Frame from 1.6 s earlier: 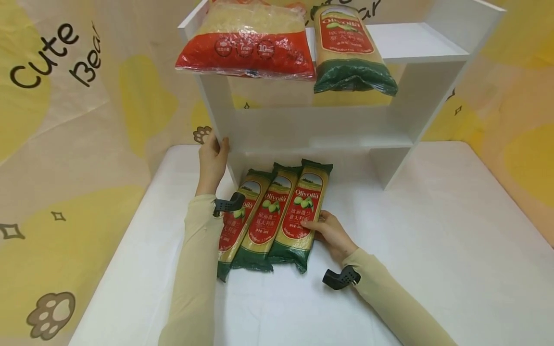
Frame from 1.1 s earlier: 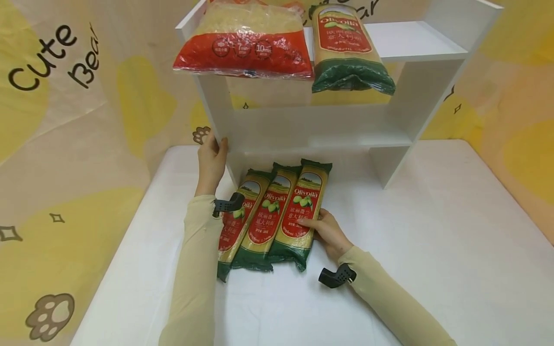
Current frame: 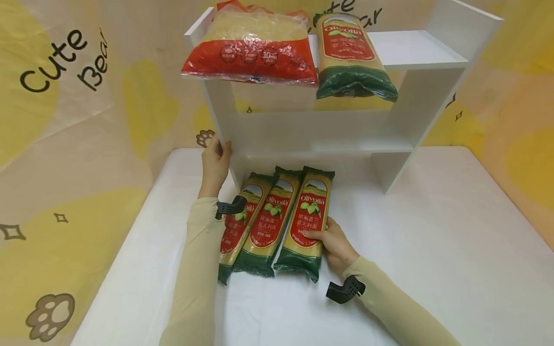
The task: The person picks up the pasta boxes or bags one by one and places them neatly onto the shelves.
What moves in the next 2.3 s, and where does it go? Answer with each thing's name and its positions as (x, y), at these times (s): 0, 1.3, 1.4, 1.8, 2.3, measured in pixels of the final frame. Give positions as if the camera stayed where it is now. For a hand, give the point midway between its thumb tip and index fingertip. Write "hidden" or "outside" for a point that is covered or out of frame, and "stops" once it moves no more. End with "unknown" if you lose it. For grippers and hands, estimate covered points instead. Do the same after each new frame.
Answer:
green and gold spaghetti bag: (307, 221) (355, 244) (359, 245) (381, 241) (419, 222)
right hand: (304, 225) (357, 246) (362, 247) (386, 245) (425, 234)

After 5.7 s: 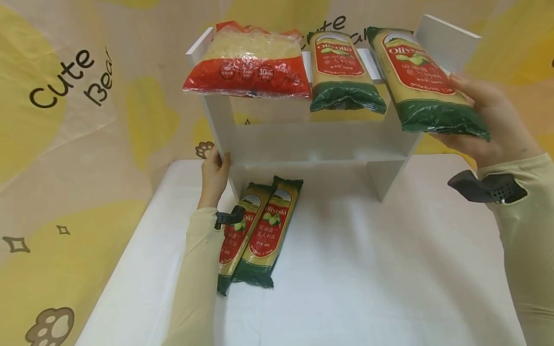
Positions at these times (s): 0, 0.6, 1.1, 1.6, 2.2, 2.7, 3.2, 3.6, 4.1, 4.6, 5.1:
green and gold spaghetti bag: (421, 77) (413, 71) (406, 65) stops
right hand: (444, 81) (437, 89) (428, 80) (437, 94) (371, 184) (333, 209) (314, 222) (298, 232) (286, 236) (281, 239) (271, 238)

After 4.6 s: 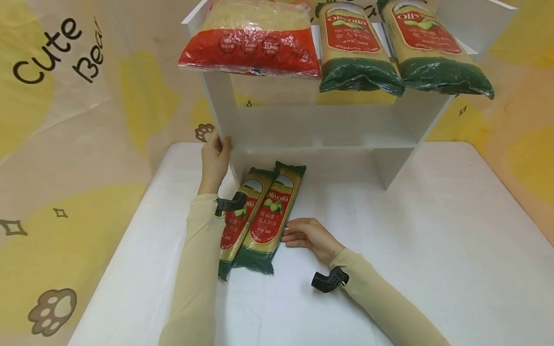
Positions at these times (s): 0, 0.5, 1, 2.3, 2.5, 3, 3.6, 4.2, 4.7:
green and gold spaghetti bag: (270, 216) (270, 216) (269, 216) (279, 230) (286, 229) (287, 230) (295, 239) (296, 238) (300, 231)
right hand: (283, 227) (272, 226) (268, 223) (281, 237) (287, 238) (288, 239) (295, 244) (300, 241) (303, 234)

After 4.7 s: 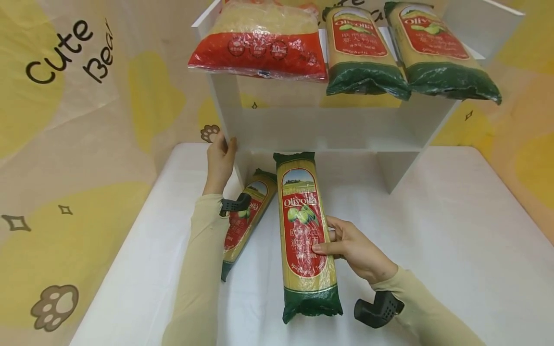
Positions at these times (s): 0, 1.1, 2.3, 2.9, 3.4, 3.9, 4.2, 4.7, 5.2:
green and gold spaghetti bag: (305, 233) (309, 204) (307, 148) (305, 147) (305, 146) stops
right hand: (307, 236) (313, 211) (312, 152) (313, 158) (309, 172) (312, 168) (313, 169) (318, 167) (313, 192)

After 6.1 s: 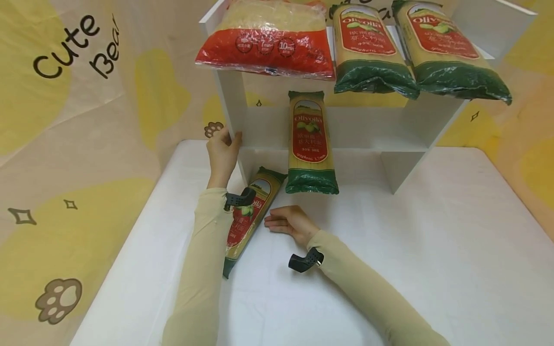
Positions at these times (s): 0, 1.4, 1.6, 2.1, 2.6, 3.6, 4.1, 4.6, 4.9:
green and gold spaghetti bag: (248, 218) (250, 229) (262, 235) (296, 245) (328, 246) (368, 250) (398, 241) (390, 187) (386, 158)
right hand: (267, 214) (258, 218) (272, 220) (301, 229) (327, 231) (369, 230) (399, 217) unknown

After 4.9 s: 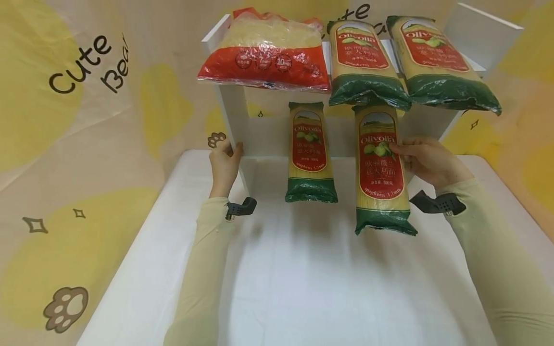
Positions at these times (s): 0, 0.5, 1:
green and gold spaghetti bag: (381, 166) (366, 146) (362, 139)
right hand: (385, 145) (371, 118) (367, 130)

